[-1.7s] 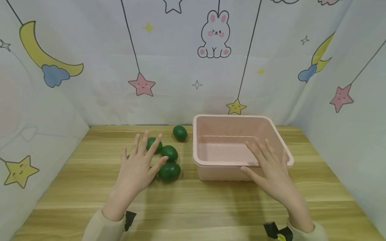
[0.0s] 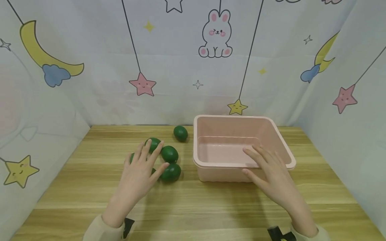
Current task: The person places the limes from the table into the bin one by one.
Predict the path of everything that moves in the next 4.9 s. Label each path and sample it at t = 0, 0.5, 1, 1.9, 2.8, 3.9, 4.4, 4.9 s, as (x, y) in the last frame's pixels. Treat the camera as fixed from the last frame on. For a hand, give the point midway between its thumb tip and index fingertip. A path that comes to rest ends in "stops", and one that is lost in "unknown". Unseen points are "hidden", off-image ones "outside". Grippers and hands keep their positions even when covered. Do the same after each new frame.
left hand: (164, 152) (165, 156) (166, 159) (174, 164) (176, 169) (173, 172) stops

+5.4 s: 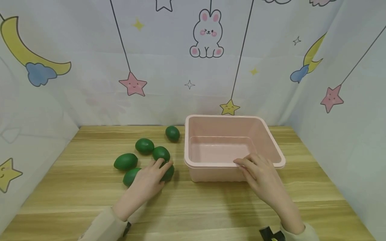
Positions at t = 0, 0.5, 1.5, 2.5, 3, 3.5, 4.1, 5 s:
green lime: (165, 172) (166, 168) (163, 156) (169, 143) (173, 140) (177, 138) (193, 132) (209, 130)
left hand: (166, 170) (166, 167) (163, 155) (168, 142) (173, 139) (177, 135) (192, 131) (208, 129)

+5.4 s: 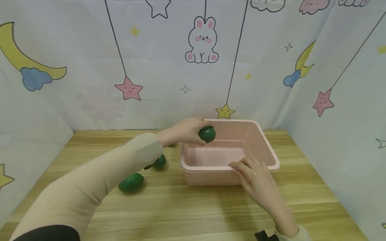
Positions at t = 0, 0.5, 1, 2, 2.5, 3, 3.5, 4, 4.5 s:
green lime: (207, 134) (212, 141) (218, 141) (226, 143) (236, 151) stops
left hand: (207, 135) (210, 143) (213, 145) (220, 146) (221, 145) (219, 146) (218, 146) (217, 141) (213, 140)

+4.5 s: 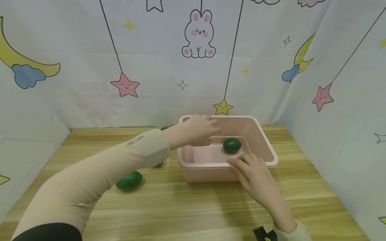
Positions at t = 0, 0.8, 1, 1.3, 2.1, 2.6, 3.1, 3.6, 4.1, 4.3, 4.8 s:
left hand: (210, 137) (204, 128) (201, 127) (196, 127) (178, 132) (167, 138) (160, 145) (154, 152) (149, 159) (148, 160) (146, 164)

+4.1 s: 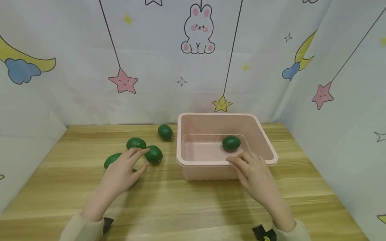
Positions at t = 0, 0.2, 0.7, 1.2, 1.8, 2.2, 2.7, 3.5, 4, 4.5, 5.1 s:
green lime: (133, 173) (133, 173) (133, 173) (133, 173) (133, 173) (125, 175) (125, 176) (125, 177) (126, 176) stops
left hand: (147, 156) (146, 158) (143, 162) (140, 165) (135, 171) (134, 174) (134, 176) (134, 175) stops

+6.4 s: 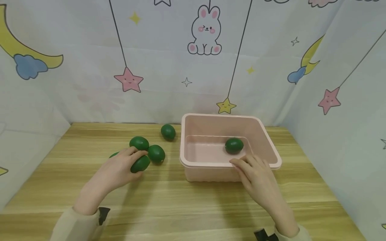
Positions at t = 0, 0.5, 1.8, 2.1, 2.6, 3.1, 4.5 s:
green lime: (139, 164) (143, 161) (156, 147) (160, 144) (165, 135) (170, 129) (190, 115)
left hand: (142, 162) (146, 160) (160, 147) (163, 144) (168, 136) (174, 130) (193, 116)

